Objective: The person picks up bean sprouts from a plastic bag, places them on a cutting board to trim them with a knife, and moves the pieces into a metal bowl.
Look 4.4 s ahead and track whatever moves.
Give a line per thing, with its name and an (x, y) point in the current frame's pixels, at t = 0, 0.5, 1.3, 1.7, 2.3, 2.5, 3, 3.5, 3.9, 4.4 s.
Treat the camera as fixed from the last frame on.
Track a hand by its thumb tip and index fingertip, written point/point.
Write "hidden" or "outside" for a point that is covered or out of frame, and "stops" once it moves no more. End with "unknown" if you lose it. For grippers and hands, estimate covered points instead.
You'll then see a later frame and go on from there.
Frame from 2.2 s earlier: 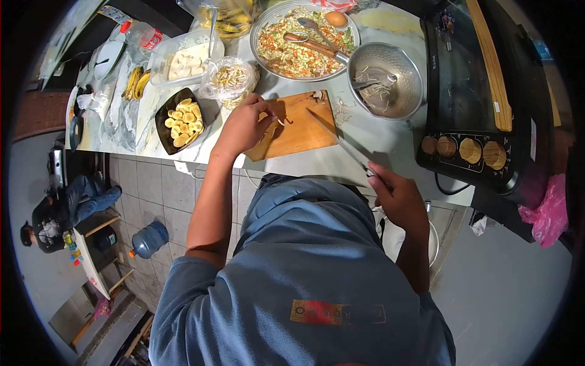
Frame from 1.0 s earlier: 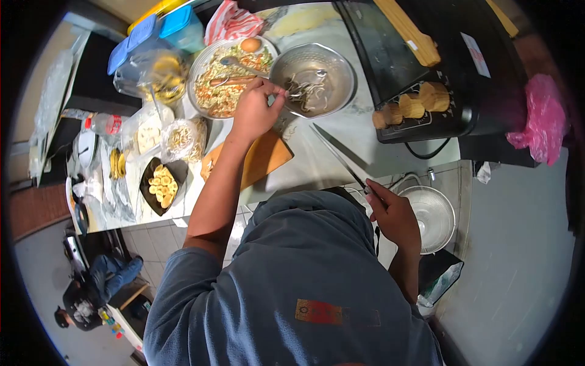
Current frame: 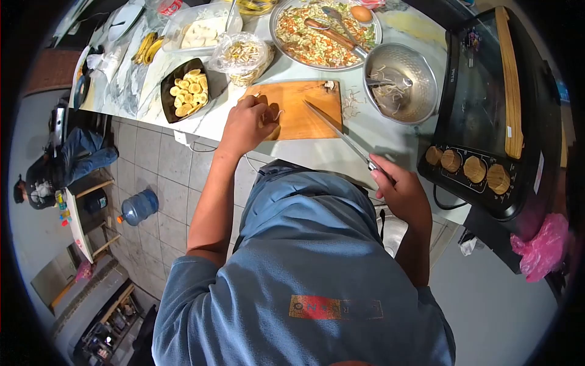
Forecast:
long kitchen knife: (348, 142) (336, 139) (329, 141) (328, 139) (385, 145) (388, 165) (382, 174) (359, 150) (344, 144) (347, 152)
bean sprout: (278, 114) (287, 111) (289, 109) (289, 109) (303, 102) (336, 91) hidden hidden hidden hidden
left hand: (272, 125)/(266, 117) (280, 118)/(275, 114) (284, 118)/(280, 112) (283, 118)/(279, 113) (297, 107)/(291, 103) (328, 95)/(325, 90) (360, 89)/(359, 82) (260, 102)/(257, 98) (248, 105)/(244, 101) (252, 100)/(248, 98)
right hand: (374, 175)/(372, 158) (358, 171)/(358, 156) (350, 173)/(351, 159) (348, 171)/(349, 157) (392, 182)/(396, 171) (396, 199)/(400, 187) (388, 211)/(392, 196) (377, 185)/(378, 168) (368, 179)/(368, 161) (367, 187)/(370, 170)

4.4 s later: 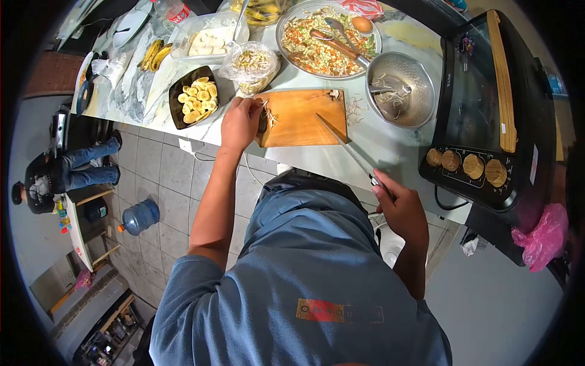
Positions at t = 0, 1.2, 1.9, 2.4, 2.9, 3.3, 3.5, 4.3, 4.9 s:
long kitchen knife: (354, 156) (358, 156) (367, 163) (350, 161) (344, 160) (342, 158) (350, 159) (388, 183) (376, 161)
bean sprout: hidden (275, 102) (303, 118) (304, 118) (304, 120) (304, 119) (304, 118) (386, 93) hidden
left hand: (260, 108)/(255, 106) (271, 111)/(267, 104) (303, 129)/(302, 113) (300, 121)/(295, 118) (300, 123)/(295, 120) (299, 123)/(295, 119) (298, 121)/(293, 118) (376, 94)/(374, 87) (329, 90)/(325, 86)
right hand: (374, 188)/(375, 172) (375, 189)/(376, 172) (381, 196)/(383, 179) (366, 193)/(368, 178) (359, 192)/(360, 178) (357, 188)/(360, 176) (364, 188)/(368, 175) (394, 215)/(397, 203) (389, 195)/(391, 180)

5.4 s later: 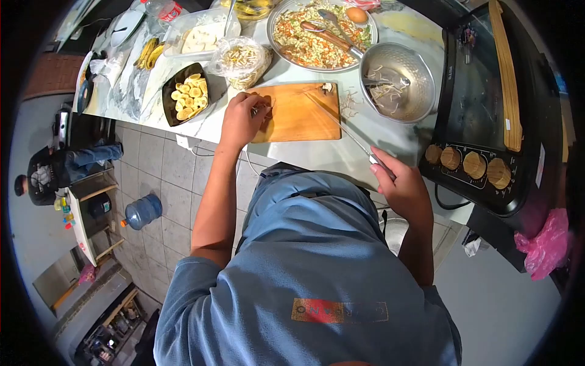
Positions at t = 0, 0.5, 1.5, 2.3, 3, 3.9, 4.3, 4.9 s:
long kitchen knife: (348, 134) (349, 135) (335, 143) (339, 142) (386, 170) (355, 141) (353, 137) (358, 146)
bean sprout: hidden (286, 99) (295, 108) (294, 110) (380, 84) hidden hidden hidden
bean sprout: hidden hidden hidden hidden hidden (273, 108) (276, 111) (304, 103)
left hand: (266, 109)/(263, 103) (283, 103)/(280, 99) (293, 112)/(289, 107) (294, 113)/(289, 108) (371, 85)/(370, 78) (258, 107)/(254, 105) (266, 114)/(258, 114) (294, 102)/(287, 99)
right hand: (375, 169)/(375, 151) (370, 171)/(372, 154) (356, 177)/(359, 160) (355, 176)/(359, 161) (393, 205)/(397, 193) (377, 175)/(376, 158) (376, 172)/(376, 155) (378, 178)/(379, 162)

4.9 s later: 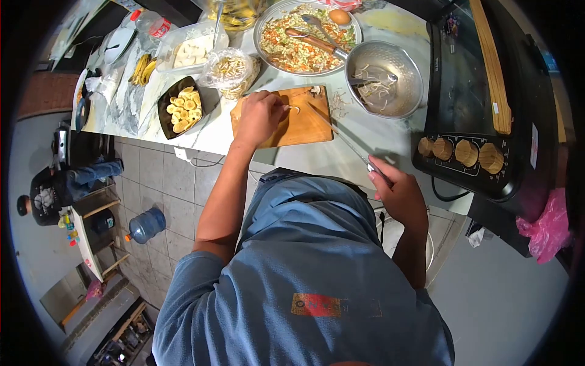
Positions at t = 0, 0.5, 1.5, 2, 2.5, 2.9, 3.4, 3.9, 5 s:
long kitchen knife: (349, 145) (344, 147) (335, 143) (329, 152) (372, 151) (376, 173) (359, 154) (334, 134) (340, 138)
bean sprout: (294, 108) (295, 108) (293, 107) (284, 102) (305, 95) (365, 80) hidden hidden hidden
bean sprout: hidden hidden hidden hidden hidden hidden hidden (261, 123) (292, 105)
left hand: (284, 108)/(278, 106) (285, 106)/(283, 104) (285, 104)/(284, 104) (275, 103)/(271, 101) (292, 95)/(290, 92) (355, 78)/(351, 74) (292, 79)/(286, 78) (254, 124)/(249, 121) (287, 105)/(278, 104)
right hand: (371, 175)/(371, 159) (365, 178)/(366, 163) (357, 171)/(360, 154) (352, 179)/(354, 169) (383, 184)/(386, 176) (386, 208)/(389, 198) (377, 190)/(379, 176) (360, 163)/(360, 150) (363, 170)/(363, 154)

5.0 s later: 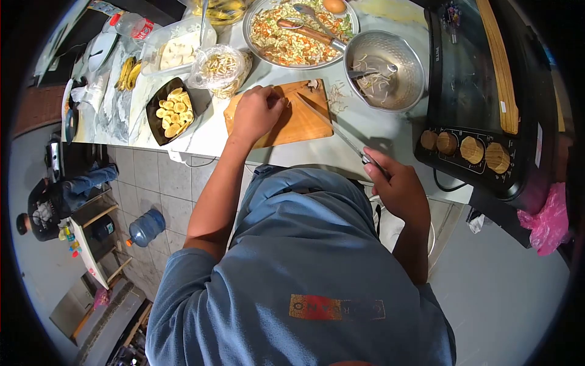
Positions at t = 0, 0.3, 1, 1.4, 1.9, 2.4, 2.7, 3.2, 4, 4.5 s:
long kitchen knife: (342, 135) (339, 136) (342, 140) (339, 136) (337, 134) (338, 134) (337, 133) (339, 132) (340, 138) (368, 135)
bean sprout: (288, 101) (288, 100) (289, 99) (289, 101) (288, 100) (289, 100) (289, 101) (288, 101) (279, 88) (292, 82)
left hand: (283, 101)/(274, 100) (287, 106)/(279, 105) (281, 102)/(279, 97) (280, 100)/(278, 97) (281, 98)/(280, 97) (280, 98)/(279, 95) (280, 98)/(278, 95) (281, 99)/(278, 96) (270, 92)/(269, 88) (283, 83)/(281, 80)
right hand: (368, 168)/(366, 151) (362, 168)/(362, 153) (368, 172)/(369, 157) (366, 167)/(368, 153) (364, 163)/(367, 151) (366, 162)/(368, 149) (366, 158)/(367, 146) (366, 157)/(365, 143) (367, 163)/(367, 152) (387, 171)/(387, 164)

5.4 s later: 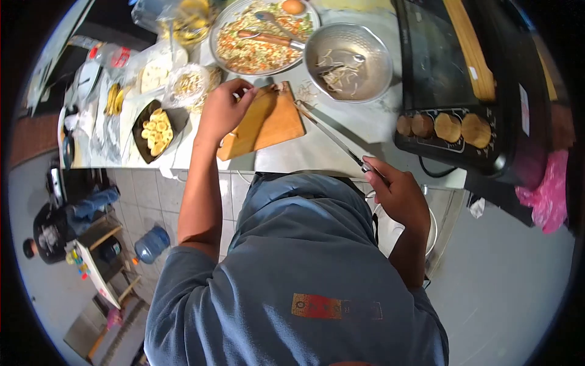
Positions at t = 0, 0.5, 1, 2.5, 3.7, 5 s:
long kitchen knife: (340, 144) (310, 134) (316, 133) (315, 138) (317, 151) (319, 135)
bean sprout: hidden (227, 129) (229, 127) (267, 113) (268, 110) hidden
left hand: (255, 90)/(249, 91) (223, 132)/(218, 134) (223, 124)/(218, 129) (265, 114)/(263, 111) (262, 113)/(259, 110) (257, 121)/(244, 117)
right hand: (367, 175)/(366, 161) (349, 153)/(341, 136) (355, 154)/(349, 139) (345, 168)/(344, 152) (332, 173)/(336, 159) (344, 167)/(348, 158)

